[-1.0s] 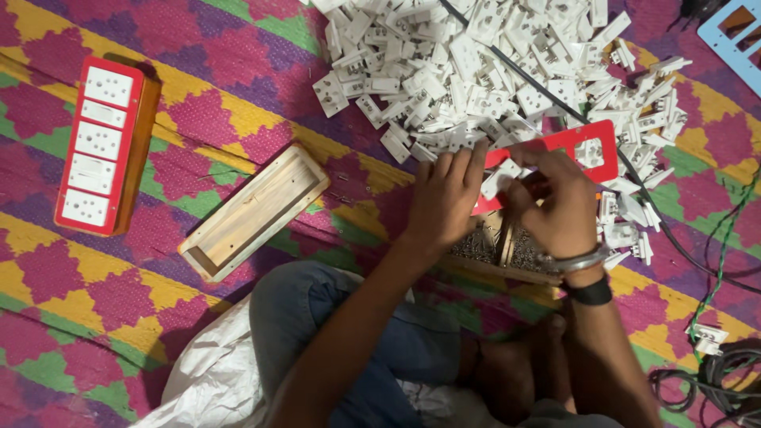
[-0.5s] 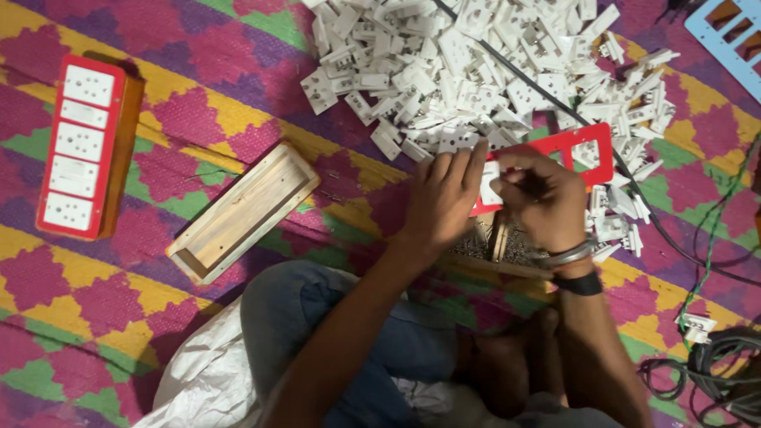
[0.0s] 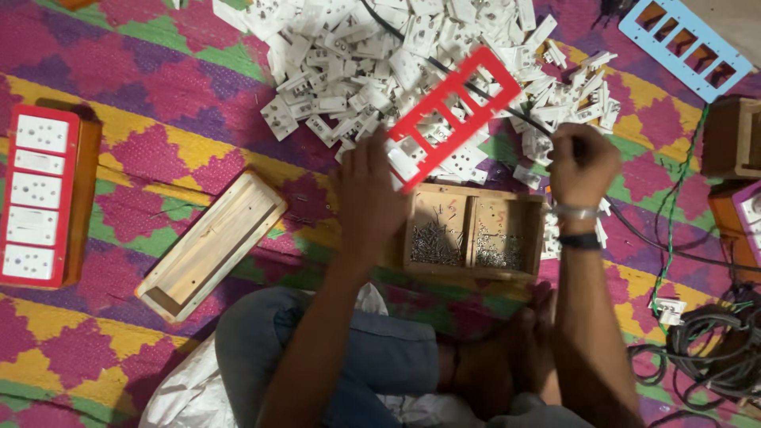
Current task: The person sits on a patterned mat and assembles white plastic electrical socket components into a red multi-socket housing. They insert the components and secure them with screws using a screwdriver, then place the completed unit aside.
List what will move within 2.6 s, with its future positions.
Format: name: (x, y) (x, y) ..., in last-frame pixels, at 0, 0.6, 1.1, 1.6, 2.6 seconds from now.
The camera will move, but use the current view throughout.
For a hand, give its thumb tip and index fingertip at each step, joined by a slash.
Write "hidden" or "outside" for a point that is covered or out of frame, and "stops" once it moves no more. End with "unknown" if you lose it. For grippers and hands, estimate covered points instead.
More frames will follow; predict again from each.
red multi-socket faceplate: (449, 121) (451, 133) (491, 161) (496, 171) (474, 152)
white socket module: (405, 156) (410, 168) (442, 186) (448, 193) (430, 178)
white switch module: hidden (543, 151) (477, 181) (464, 185) (445, 170)
left hand: (409, 189)/(380, 127) (409, 195)/(388, 131) (437, 217)/(430, 149) (442, 222)/(440, 157) (426, 201)/(416, 143)
right hand: (537, 135)/(538, 133) (539, 168)/(549, 153) (485, 197)/(493, 188) (463, 198)/(480, 187) (440, 246)/(444, 227)

